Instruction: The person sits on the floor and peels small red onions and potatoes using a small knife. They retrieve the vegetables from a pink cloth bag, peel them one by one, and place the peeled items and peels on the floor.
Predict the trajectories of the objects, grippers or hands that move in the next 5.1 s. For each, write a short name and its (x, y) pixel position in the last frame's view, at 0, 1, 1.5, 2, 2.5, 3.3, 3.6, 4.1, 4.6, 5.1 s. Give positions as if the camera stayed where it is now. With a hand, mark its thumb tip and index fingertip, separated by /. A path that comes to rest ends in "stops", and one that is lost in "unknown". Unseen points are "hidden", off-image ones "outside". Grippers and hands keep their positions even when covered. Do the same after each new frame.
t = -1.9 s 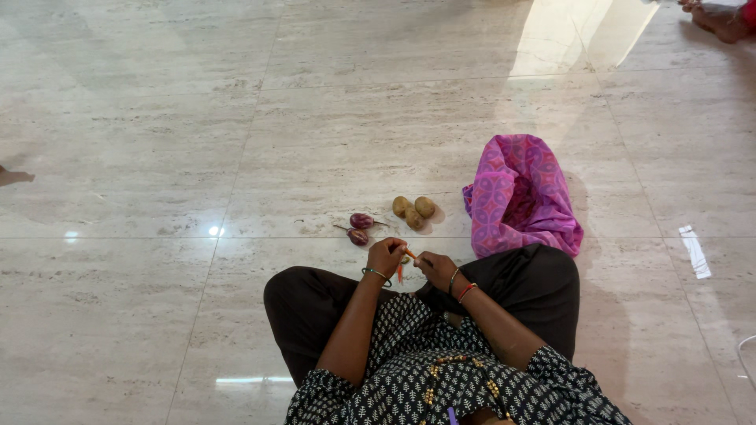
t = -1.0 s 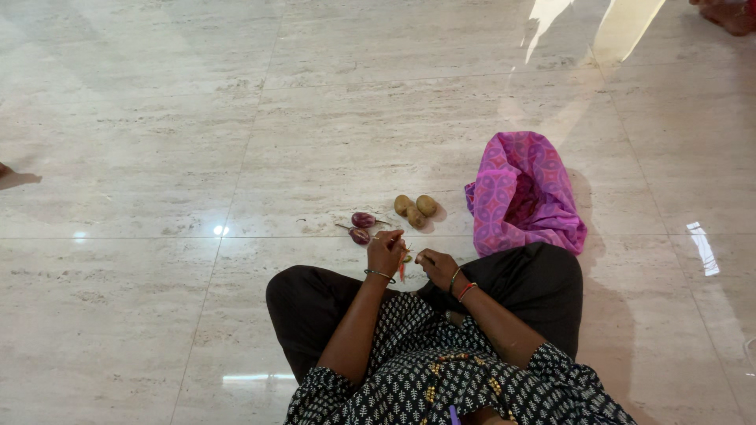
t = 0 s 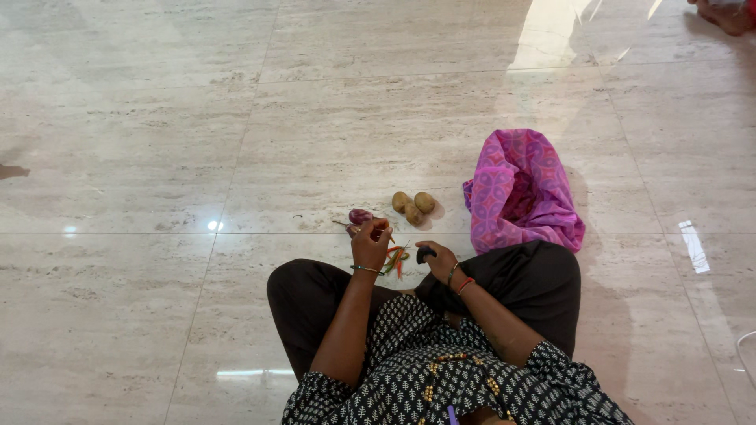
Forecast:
small blue thumb knife: (425, 253) (430, 248) (506, 207) hidden hidden (531, 192) (453, 232) (435, 246) (440, 253) (428, 253)
thin green chili: hidden hidden hidden hidden hidden hidden (438, 234) (416, 250) stops
left hand: (390, 229)/(385, 221) (384, 233)/(383, 230) (391, 262)/(387, 255) (412, 258)/(412, 244) (422, 266)/(420, 252) (429, 246)/(426, 239) (438, 237)/(439, 234) (416, 254)/(409, 252) (421, 256)/(414, 256) (422, 255)/(419, 255)
right hand: (426, 257)/(416, 244) (430, 250)/(421, 244) (510, 198)/(501, 198) (501, 211)/(504, 214) (498, 212)/(503, 214) (514, 192)/(513, 191) (446, 232)/(444, 228) (425, 250)/(423, 246) (437, 243)/(435, 240) (420, 249)/(417, 247)

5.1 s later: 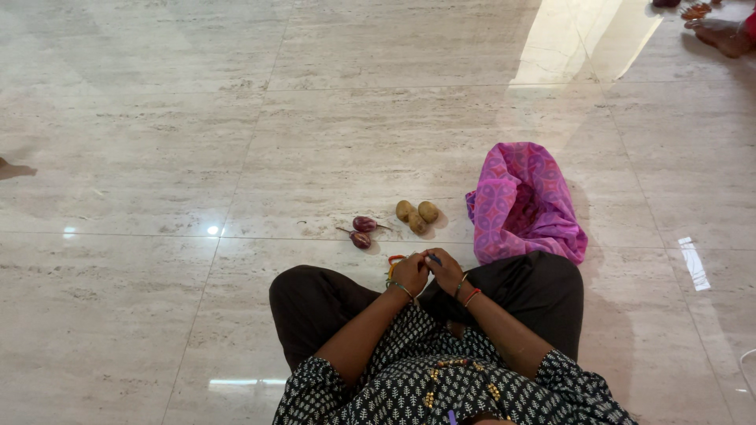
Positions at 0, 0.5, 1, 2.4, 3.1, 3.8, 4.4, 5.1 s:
small blue thumb knife: (433, 260) (427, 262) (428, 260) (426, 268) (447, 249) hidden hidden hidden
thin green chili: (424, 259) (422, 253) (423, 249) (415, 261) (405, 251) (406, 257) stops
left hand: (428, 262)/(425, 261) (423, 250)/(415, 254) (422, 251)/(416, 253) (416, 257)/(412, 260) (402, 258)/(393, 253) (400, 270)/(394, 260) (405, 261)/(400, 259) (421, 274)/(414, 267)
right hand: (426, 256)/(422, 254) (421, 259)/(425, 255) (421, 259)/(425, 256) (417, 268)/(421, 268) (439, 245)/(442, 249) (506, 229)/(508, 226) (502, 237)/(506, 235) (501, 239)/(506, 234)

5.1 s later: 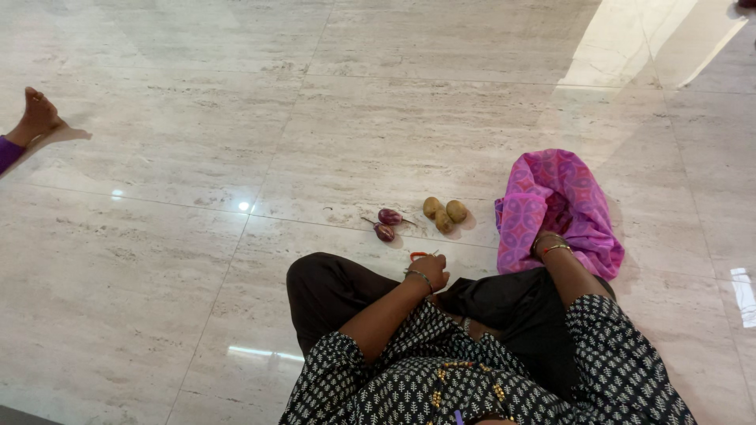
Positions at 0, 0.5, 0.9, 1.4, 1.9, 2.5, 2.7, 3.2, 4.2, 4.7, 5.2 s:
small blue thumb knife: hidden hidden hidden (556, 232) (468, 266) (468, 268) (467, 268) (474, 258) (461, 265) (578, 212) hidden
thin green chili: hidden hidden hidden hidden (455, 262) (454, 266) (453, 265) (434, 236) (454, 254) (452, 254) (435, 275)
left hand: (446, 275)/(440, 267) (479, 311)/(473, 295) (483, 315)/(477, 295) (477, 284)/(470, 273) (455, 264)/(455, 261) (453, 267)/(449, 267) (449, 266)/(447, 267) (431, 240)/(431, 241) (452, 256)/(448, 256) (441, 253)/(442, 251) (435, 267)/(428, 264)
right hand: (535, 248)/(540, 243) (529, 241)/(535, 239) (524, 238)/(531, 237) (553, 216)/(548, 222) (458, 262)/(459, 256) (456, 268)/(457, 264) (454, 269)/(454, 266) (467, 260)/(466, 247) (462, 249)/(456, 253) (568, 215)/(567, 204) (545, 214)/(547, 213)

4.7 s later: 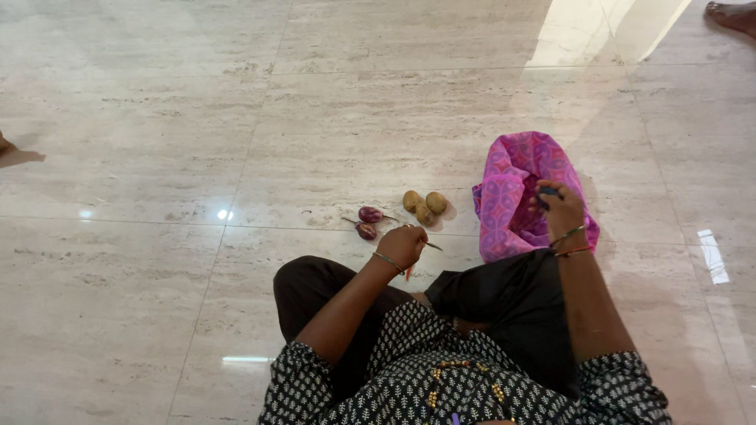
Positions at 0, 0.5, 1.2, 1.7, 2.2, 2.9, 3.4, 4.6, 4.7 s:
small blue thumb knife: (549, 192) hidden hidden hidden (533, 205) (448, 234) (446, 248) (435, 253) (434, 253)
thin green chili: (431, 244) (417, 266) (413, 246) (413, 253) (413, 252) hidden hidden hidden hidden
left hand: (421, 245)/(421, 242) (416, 258)/(410, 256) (406, 253)/(404, 248) (413, 257)/(407, 248) (413, 261)/(403, 256) (441, 259)/(432, 247) (433, 257)/(425, 248) (426, 242)/(419, 250) (426, 243)/(420, 253)
right hand: (541, 196)/(538, 185) (519, 197)/(521, 195) (506, 196)/(508, 195) (514, 206)/(518, 206) (527, 204)/(528, 205) (439, 241)/(436, 231) (431, 247)/(433, 245) (428, 253)/(427, 245) (428, 253)/(427, 247)

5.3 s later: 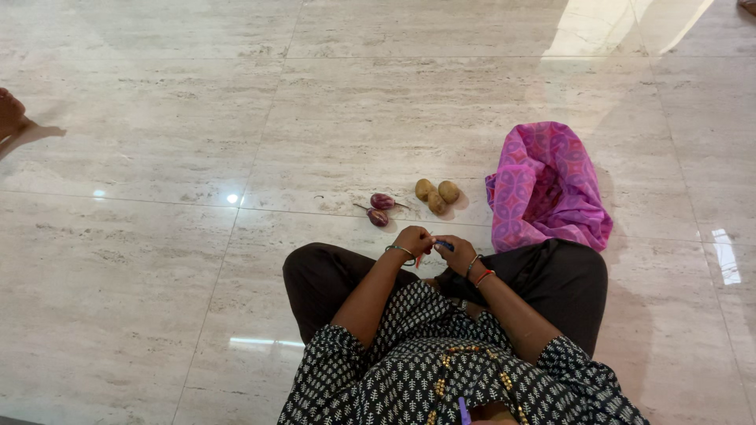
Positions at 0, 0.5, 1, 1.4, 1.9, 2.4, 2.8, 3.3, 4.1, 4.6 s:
short orange chili: (432, 241) (431, 247) (442, 238) (446, 232) (442, 236) (437, 234) (435, 237) (446, 244) (430, 232) (436, 239)
left hand: (436, 239)/(431, 246) (432, 246)/(430, 248) (434, 236)/(432, 235) (442, 233)/(441, 234) (442, 241)/(441, 241) (438, 232)/(434, 241) (433, 231)/(431, 236) (442, 246)/(441, 241) (426, 227)/(425, 227) (435, 233)/(435, 232)
right hand: (435, 246)/(433, 240) (433, 253)/(433, 249) (443, 237)/(438, 243) (444, 236)/(440, 236) (444, 238)/(444, 234) (438, 240)/(442, 239) (438, 241)/(444, 239) (450, 235)/(445, 228) (439, 249)/(442, 247) (437, 244)/(443, 245)

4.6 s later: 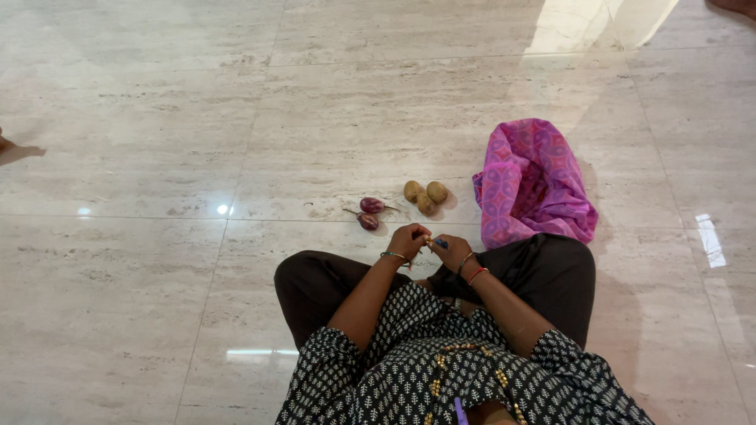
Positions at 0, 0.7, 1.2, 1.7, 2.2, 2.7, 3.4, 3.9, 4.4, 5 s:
small blue thumb knife: (439, 243) (500, 210) hidden hidden hidden (545, 175) (459, 234) (452, 236) (472, 229) (452, 240)
red chili with green stem: hidden hidden hidden hidden hidden hidden (450, 247) (440, 233) stops
left hand: (426, 234)/(427, 233) (433, 248)/(427, 243) (452, 281)/(450, 270) (457, 279)/(455, 267) (457, 279)/(455, 266) (457, 280)/(455, 268) (445, 248)/(444, 246) (441, 244)/(438, 243) (433, 239)/(433, 239) (437, 240)/(435, 244)
right hand: (429, 244)/(435, 246) (501, 213)/(493, 207) (544, 193)/(544, 191) (543, 190)/(544, 193) (540, 185)/(540, 190) (536, 170)/(542, 173) (450, 231)/(446, 227) (441, 231)/(438, 232) (463, 221)/(457, 226) (441, 234)/(436, 237)

